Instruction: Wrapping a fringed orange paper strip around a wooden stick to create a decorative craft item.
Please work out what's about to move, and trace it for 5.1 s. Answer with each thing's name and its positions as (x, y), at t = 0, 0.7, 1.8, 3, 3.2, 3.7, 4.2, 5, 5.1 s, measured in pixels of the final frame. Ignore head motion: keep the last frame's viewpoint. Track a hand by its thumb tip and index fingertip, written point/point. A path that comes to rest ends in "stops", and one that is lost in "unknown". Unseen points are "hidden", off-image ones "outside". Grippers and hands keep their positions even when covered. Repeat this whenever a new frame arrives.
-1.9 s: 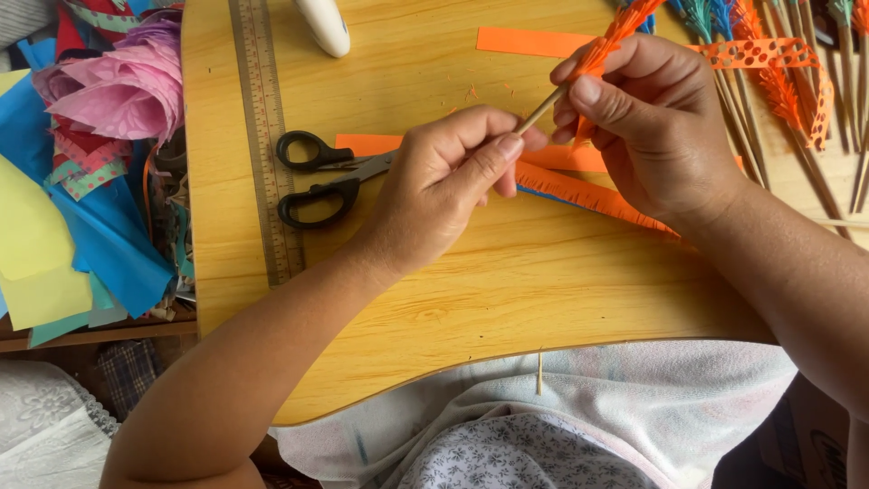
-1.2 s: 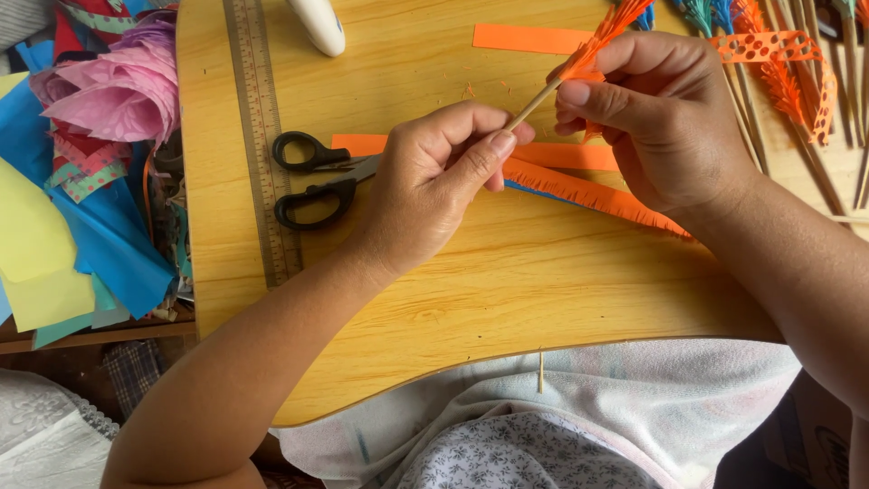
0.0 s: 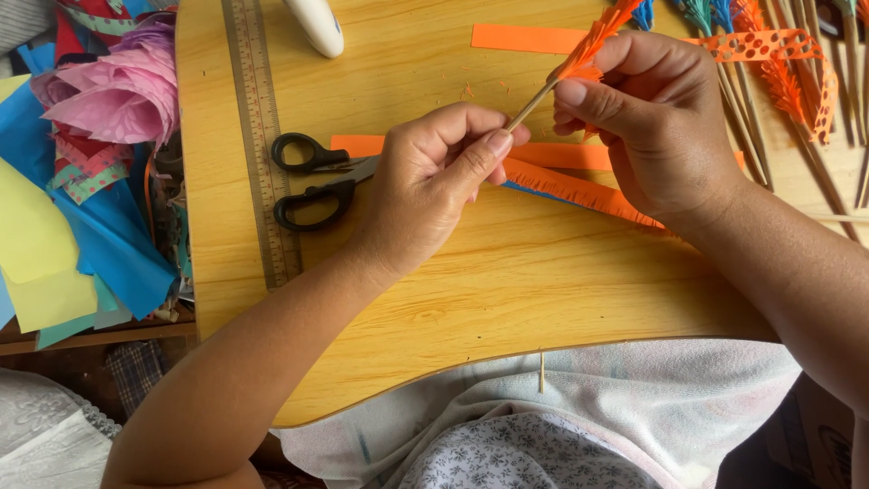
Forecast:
wooden stick wrapped with fringed orange paper: (572, 68) (596, 73) (616, 82) (610, 91) (609, 92) stops
left hand: (502, 136)/(515, 149) (512, 149)/(528, 153) (531, 169)/(550, 180) (527, 167)/(568, 178) (529, 166)/(568, 179) (535, 172)/(560, 174) (536, 174)/(559, 180) (533, 172)/(561, 165) (535, 171)/(562, 175)
right hand: (560, 90)/(573, 86) (621, 87)/(594, 92) (594, 117)/(588, 98) (597, 125)/(589, 112) (596, 127)/(585, 117) (592, 132)/(579, 116) (593, 136)/(582, 117) (577, 138)/(566, 126) (574, 136)/(566, 125)

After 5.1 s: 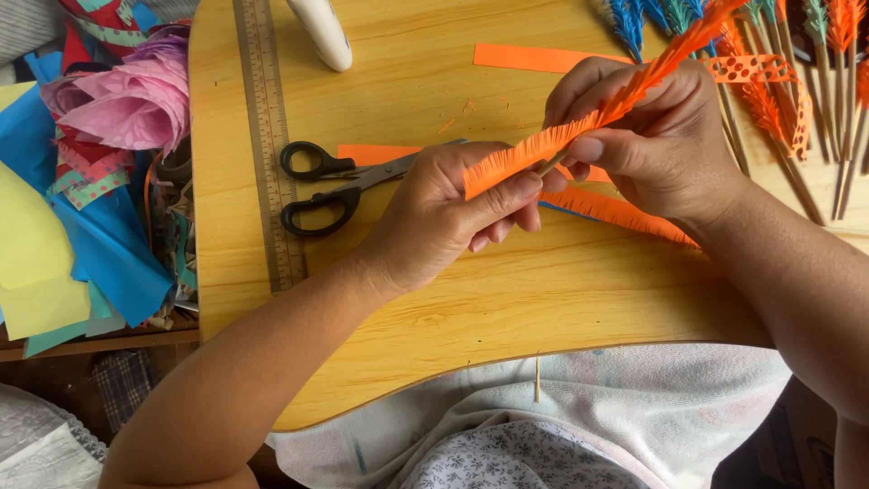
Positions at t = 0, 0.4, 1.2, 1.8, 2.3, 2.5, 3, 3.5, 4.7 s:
wooden stick wrapped with fringed orange paper: (604, 114) (600, 114) (598, 113) (611, 95) (607, 102) (605, 100) (600, 94) (604, 101) (593, 96)
left hand: (538, 180)/(562, 184) (539, 183)/(557, 189) (539, 184)/(552, 178) (530, 171)/(563, 181) (527, 173)/(530, 202) (529, 171)/(551, 160) (525, 165)/(551, 176) (533, 170)/(559, 184) (536, 170)/(552, 176)
right hand: (574, 148)/(566, 138) (574, 144)/(568, 138) (564, 144)/(562, 137) (589, 120)/(583, 106) (582, 130)/(581, 124) (576, 130)/(576, 109) (572, 124)/(561, 103) (578, 136)/(583, 110) (568, 122)/(568, 123)

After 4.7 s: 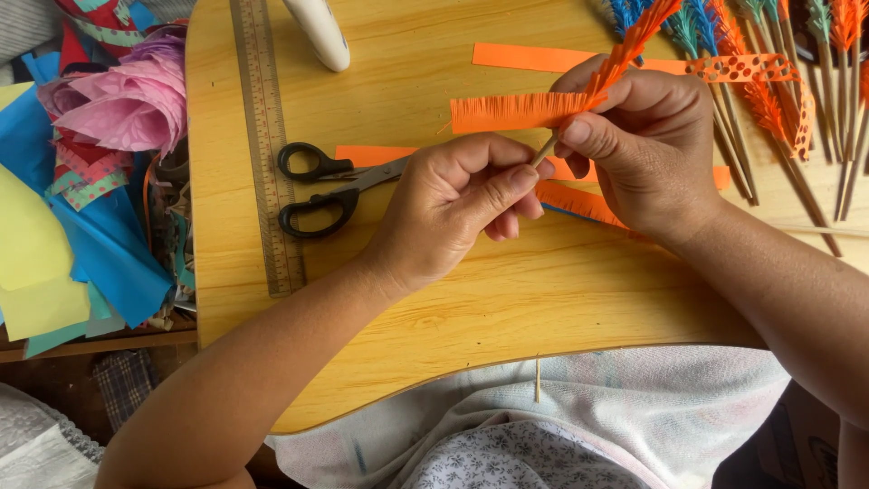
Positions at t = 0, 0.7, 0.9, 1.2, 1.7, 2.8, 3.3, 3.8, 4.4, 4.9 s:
wooden stick wrapped with fringed orange paper: (591, 98) (584, 101) (585, 97) (596, 81) (590, 84) (590, 77) stops
right hand: (566, 125)/(566, 124) (565, 131)/(570, 126) (561, 123)/(573, 125) (583, 103)/(589, 105) (575, 108)/(579, 113) (581, 93)/(581, 106) (571, 106)/(572, 95) (573, 109)/(584, 103) (571, 107)/(587, 106) (570, 104)/(579, 112)

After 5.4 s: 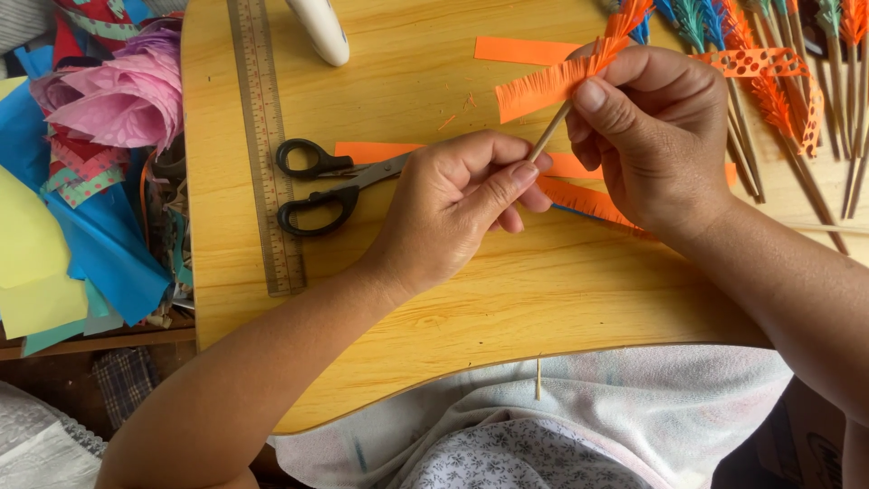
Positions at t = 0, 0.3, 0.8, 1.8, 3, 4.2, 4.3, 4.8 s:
wooden stick wrapped with fringed orange paper: (592, 67) (593, 68) (591, 70) (589, 76) (588, 70) (566, 73) stops
left hand: (532, 169)/(547, 173) (533, 170)/(546, 173) (536, 173)/(544, 176) (540, 179)/(531, 184) (535, 171)/(537, 171) (513, 154)/(498, 158) (511, 153)/(493, 156) (508, 147)/(490, 151)
right hand: (580, 88)/(591, 96) (583, 90)/(590, 99) (585, 91)/(591, 96) (576, 100)/(586, 106) (585, 89)/(587, 94) (622, 65)/(555, 83) (609, 76)/(553, 82) (566, 106)/(577, 85)

